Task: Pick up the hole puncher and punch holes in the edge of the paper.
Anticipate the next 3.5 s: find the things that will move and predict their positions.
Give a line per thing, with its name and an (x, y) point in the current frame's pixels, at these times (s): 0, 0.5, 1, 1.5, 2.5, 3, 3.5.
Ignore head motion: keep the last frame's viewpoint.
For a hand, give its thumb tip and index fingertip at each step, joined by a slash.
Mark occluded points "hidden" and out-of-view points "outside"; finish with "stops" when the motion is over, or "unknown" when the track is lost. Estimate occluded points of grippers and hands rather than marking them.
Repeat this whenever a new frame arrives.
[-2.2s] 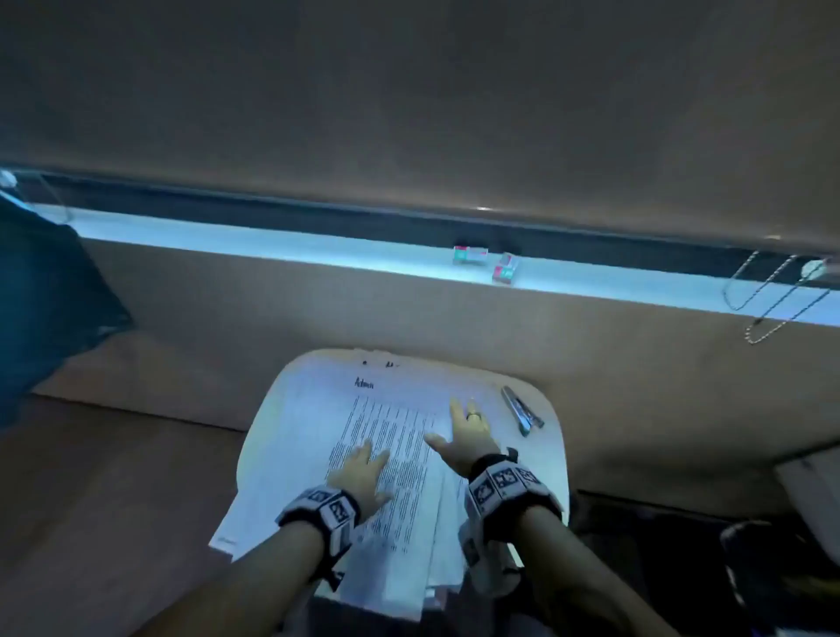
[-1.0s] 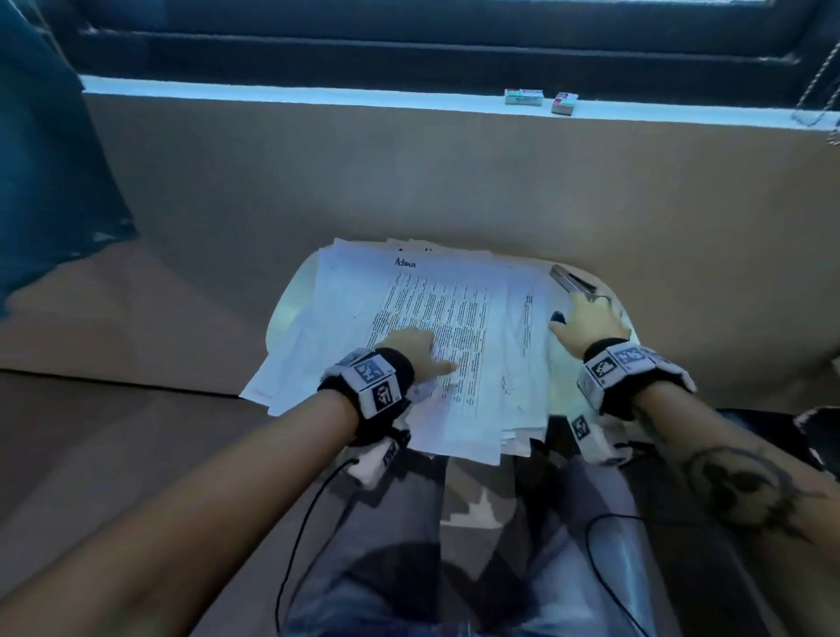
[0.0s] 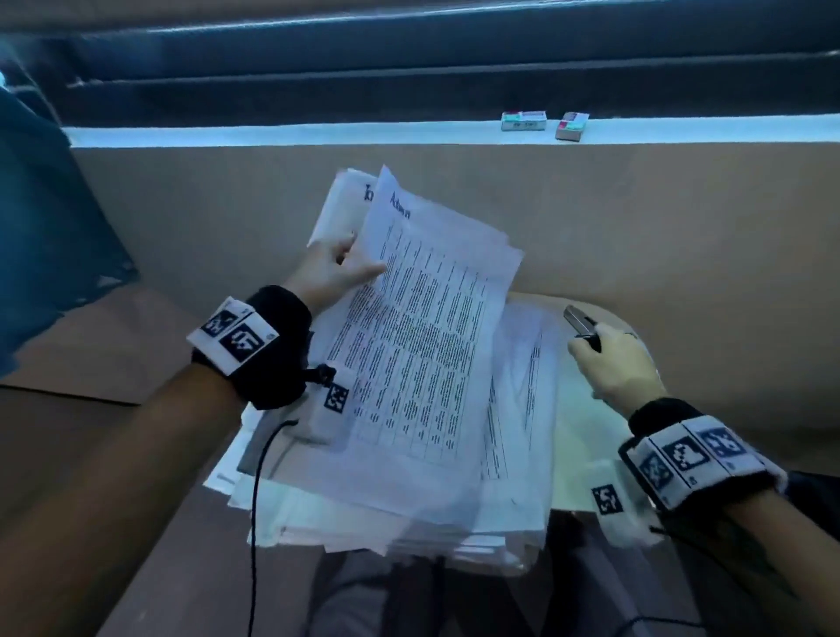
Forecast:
small black hole puncher: (589, 338) (591, 213) (532, 113) (609, 198) (561, 327) (513, 392) (506, 380)
paper sheets headed Admin: (409, 341) (439, 264) (402, 281) (361, 221) (360, 364) (415, 400) (441, 419)
left hand: (390, 261)/(387, 253) (388, 208)/(382, 193) (353, 235)/(345, 208) (296, 182)/(272, 172) (257, 300)/(284, 312) (358, 372)/(406, 368) (400, 428)/(376, 424)
right hand: (577, 340)/(588, 357) (605, 176)/(589, 194) (479, 143)/(489, 112) (526, 119)/(537, 127) (523, 337)/(514, 340) (471, 406)/(460, 362) (504, 423)/(495, 421)

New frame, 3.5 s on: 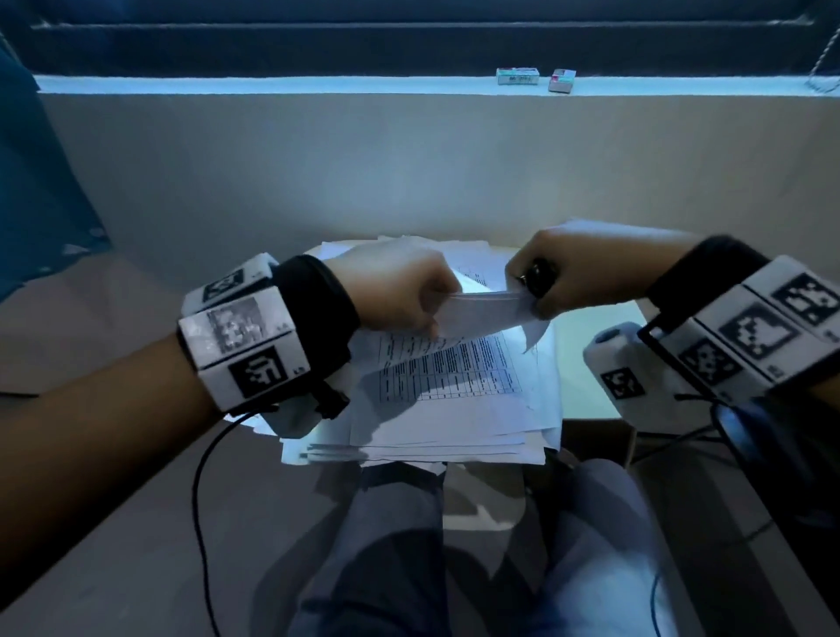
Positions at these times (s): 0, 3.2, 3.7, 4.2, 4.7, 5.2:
small black hole puncher: (538, 276) hidden hidden (475, 341) (477, 319) (488, 322)
paper sheets headed Admin: (483, 313) hidden (459, 318) (454, 317) (452, 307) (455, 305)

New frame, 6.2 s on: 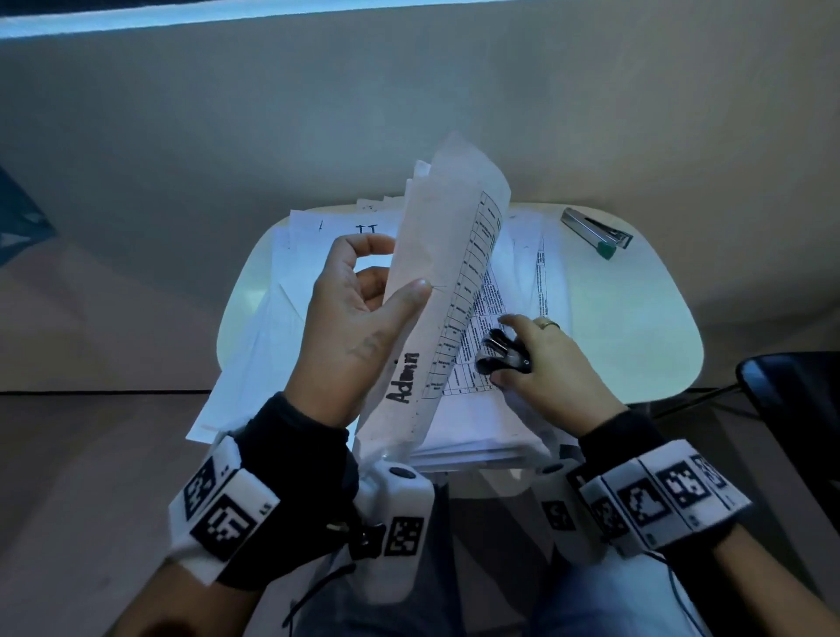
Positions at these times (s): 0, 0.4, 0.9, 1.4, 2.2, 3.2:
paper sheets headed Admin: (437, 292) (447, 284) (451, 284) (444, 289) (420, 274) (402, 233)
left hand: (434, 281)/(403, 246) (446, 280)/(418, 249) (454, 293)/(447, 278) (433, 272)/(426, 262) (437, 256)/(442, 227) (338, 205)/(324, 227)
right hand: (492, 370)/(494, 315) (462, 282)/(461, 284) (467, 295)/(461, 299) (556, 308)/(550, 311) (505, 254)/(475, 225) (549, 185)/(601, 155)

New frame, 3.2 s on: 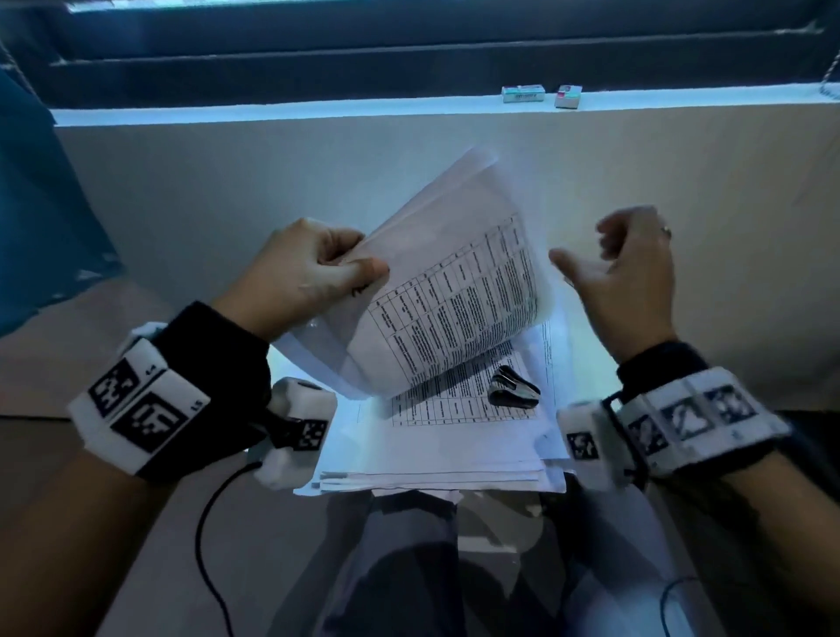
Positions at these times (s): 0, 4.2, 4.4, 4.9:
small black hole puncher: (513, 389) (482, 359) (485, 355) (496, 352)
paper sheets headed Admin: (436, 282) (494, 309) (494, 306) (493, 314)
left hand: (393, 260)/(375, 275) (448, 327)/(467, 348) (443, 329)/(465, 349) (461, 333)/(466, 350)
right hand: (549, 251)/(589, 231) (441, 351)/(488, 344) (444, 345)/(492, 345) (464, 345)/(496, 352)

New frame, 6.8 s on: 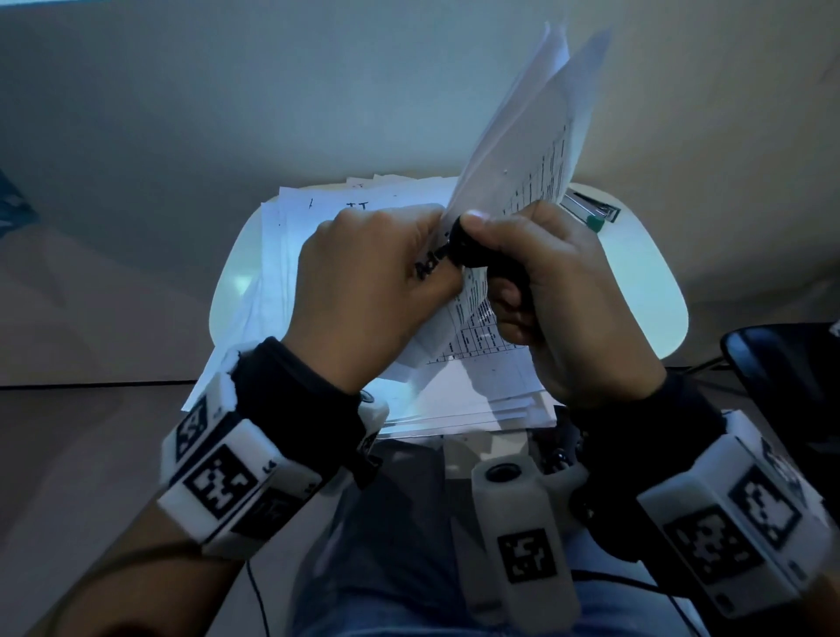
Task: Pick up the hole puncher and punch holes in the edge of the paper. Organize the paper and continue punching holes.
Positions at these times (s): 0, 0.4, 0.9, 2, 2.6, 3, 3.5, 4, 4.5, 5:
small black hole puncher: (478, 250) (483, 250) (536, 244) (524, 314) (508, 321) (508, 321) (508, 321) (498, 314) (577, 277) (615, 247)
paper sheets headed Admin: (499, 197) (522, 191) (484, 213) (454, 228) hidden hidden outside (331, 295) (362, 315) (421, 296)
paper sheets headed I.T: (466, 335) (466, 335) (466, 335) (466, 335) (466, 335) (466, 335) (466, 335) (466, 335) (466, 335) (565, 255)
large stack of printed papers: (459, 410) (459, 410) (459, 410) (459, 410) (459, 410) (459, 410) (459, 410) (459, 410) (557, 295) (604, 360)
left hand: (459, 254)/(432, 269) (460, 246)/(439, 272) (424, 220)/(415, 261) (376, 236)/(393, 250) (403, 176)/(386, 172) (309, 142)/(315, 134) outside (293, 256)/(295, 244) (309, 282)/(293, 287) (355, 273)/(351, 274)
right hand: (463, 217)/(506, 239) (470, 226)/(505, 258) (524, 235)/(553, 250) (500, 322)/(533, 299) (511, 221)/(580, 129) (505, 187)/(471, 154) outside (456, 356)/(467, 295) (562, 286)/(567, 294) (601, 260)/(600, 266)

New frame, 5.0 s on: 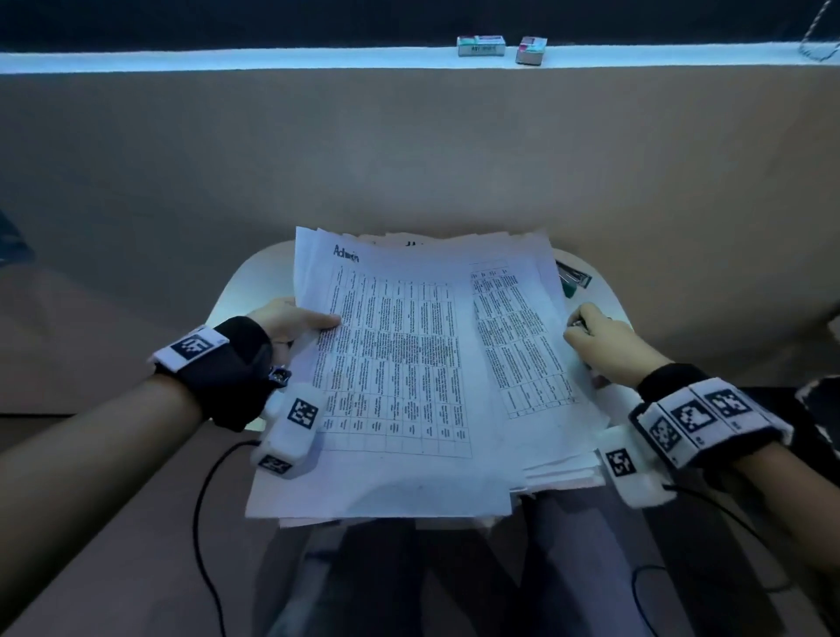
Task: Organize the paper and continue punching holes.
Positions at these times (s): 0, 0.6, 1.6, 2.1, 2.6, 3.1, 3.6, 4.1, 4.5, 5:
small black hole puncher: (579, 323) (582, 305) (631, 317) (680, 331) outside outside outside outside outside outside
paper sheets headed Admin: (387, 374) (287, 359) (281, 370) stops
paper sheets headed I.T: (518, 348) (482, 348) (529, 355) (551, 324) (640, 152) outside (625, 174) hidden hidden (662, 175)
large stack of printed papers: (551, 453) (511, 420) stops
left hand: (335, 330)/(332, 329) (247, 311)/(231, 319) (453, 360)/(425, 336) (466, 301)/(459, 283) (510, 173)/(490, 133) (381, 22)/outside (415, 185)/(420, 169) (460, 77)/outside (514, 128)/(600, 53) outside
right hand: (569, 329)/(570, 334) (552, 315)/(572, 317) (597, 352)/(607, 337) (613, 345)/(640, 328) (668, 36)/outside (748, 5)/outside (676, 173)/(700, 130) (682, 130)/(744, 115) (663, 116)/(691, 114) (696, 58)/(705, 80)

